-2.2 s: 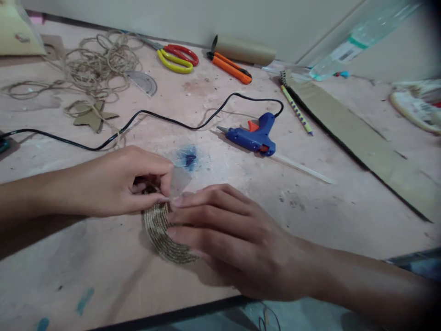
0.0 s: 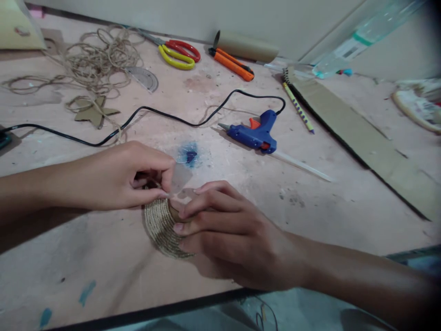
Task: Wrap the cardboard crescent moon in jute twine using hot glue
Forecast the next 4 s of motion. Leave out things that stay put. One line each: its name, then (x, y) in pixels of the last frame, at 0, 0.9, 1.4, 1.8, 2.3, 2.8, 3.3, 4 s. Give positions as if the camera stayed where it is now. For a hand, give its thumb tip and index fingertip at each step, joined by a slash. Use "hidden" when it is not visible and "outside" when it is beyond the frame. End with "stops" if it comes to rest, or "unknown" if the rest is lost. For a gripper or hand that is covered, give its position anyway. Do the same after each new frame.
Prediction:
twine-wrapped cardboard crescent moon: (166, 234) (166, 236) (167, 236) (168, 237) (168, 236) (168, 237) (170, 238) (174, 243)
right hand: (192, 239)/(184, 248) (184, 251)/(180, 249) (190, 249)/(179, 245) (190, 247)/(189, 256) (189, 244)/(186, 251) (190, 246)/(181, 246) (181, 243)/(183, 232) (180, 224)/(192, 232)

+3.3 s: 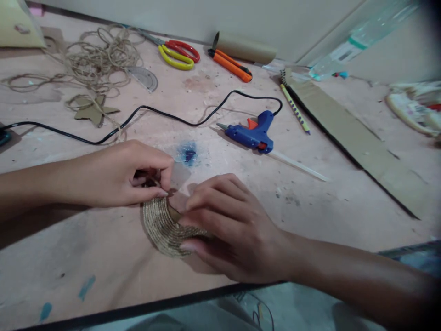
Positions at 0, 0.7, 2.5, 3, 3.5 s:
twine-wrapped cardboard crescent moon: (168, 234) (173, 238) (175, 242) (177, 237) (175, 241)
left hand: (162, 190)/(157, 197) (162, 189)/(156, 197) (163, 191)/(158, 198) (164, 193)/(158, 199) (152, 236)/(165, 193)
right hand: (180, 239)/(181, 228) (179, 221)/(190, 228) unknown

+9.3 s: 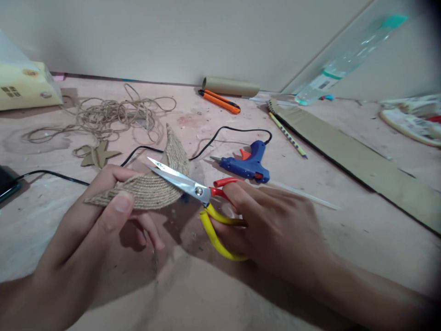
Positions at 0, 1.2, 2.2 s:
twine-wrapped cardboard crescent moon: (157, 188) (171, 184) (159, 213)
red and yellow handled scissors: (205, 196) (218, 185) (229, 201)
left hand: (129, 191)/(141, 191) (169, 213)/(162, 187) (158, 208)/(166, 222)
right hand: (213, 205)/(220, 203) (223, 195)/(228, 195) (225, 204)/(233, 181)

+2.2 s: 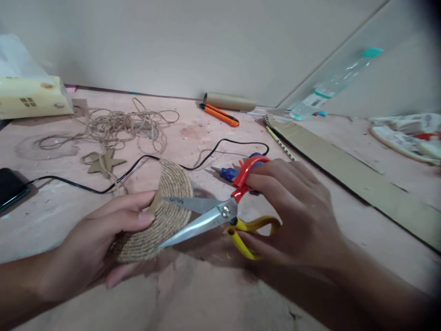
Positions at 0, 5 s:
red and yellow handled scissors: (229, 211) (221, 235)
left hand: (164, 216)/(170, 230) (159, 218)/(130, 249)
right hand: (226, 214)/(233, 192) (218, 235)/(226, 207)

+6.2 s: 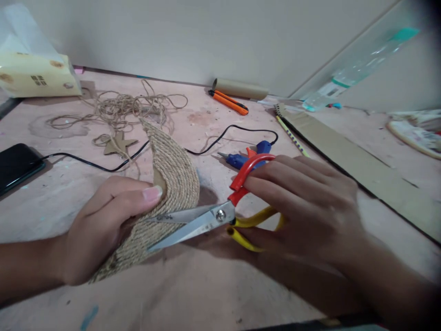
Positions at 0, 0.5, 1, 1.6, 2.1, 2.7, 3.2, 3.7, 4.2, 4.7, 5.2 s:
twine-wrapped cardboard crescent moon: hidden hidden hidden (184, 200) (186, 235) (187, 241) (196, 224) (187, 217) (174, 205) (169, 211) (168, 216)
red and yellow handled scissors: (225, 214) (225, 217) (251, 187) (240, 192) (240, 206) (240, 211) (270, 165) (267, 175) (223, 200) (224, 207) (225, 216)
right hand: (226, 208)/(238, 195) (230, 208)/(244, 202) (245, 188)/(262, 171) (243, 193)/(252, 174) (243, 202)/(252, 182) (247, 209)/(252, 189) (253, 175)/(275, 161) (263, 185)/(273, 160) (224, 206)/(237, 204) (226, 221)/(244, 222) (233, 220)/(249, 221)

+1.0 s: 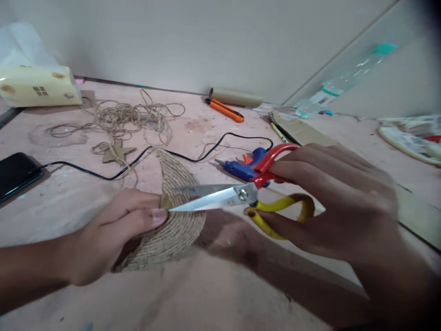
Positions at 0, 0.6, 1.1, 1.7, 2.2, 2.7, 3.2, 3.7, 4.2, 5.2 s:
twine-wrapped cardboard crescent moon: hidden (181, 209) (183, 245) (183, 251) (192, 234) (184, 227) (170, 215) (166, 220) (165, 226) (173, 235)
red and yellow handled scissors: (247, 195) (236, 201) (236, 214) (237, 219) (264, 174) (262, 184) (219, 209) (220, 215) (221, 225) (228, 216)
right hand: (241, 196)/(256, 180) (239, 201)/(247, 182) (239, 210)/(247, 191) (243, 218)/(248, 197) (248, 183)/(269, 170) (258, 193)/(266, 169) (221, 215)/(233, 213) (223, 230)/(240, 232) (230, 230)/(245, 230) (233, 224)/(245, 220)

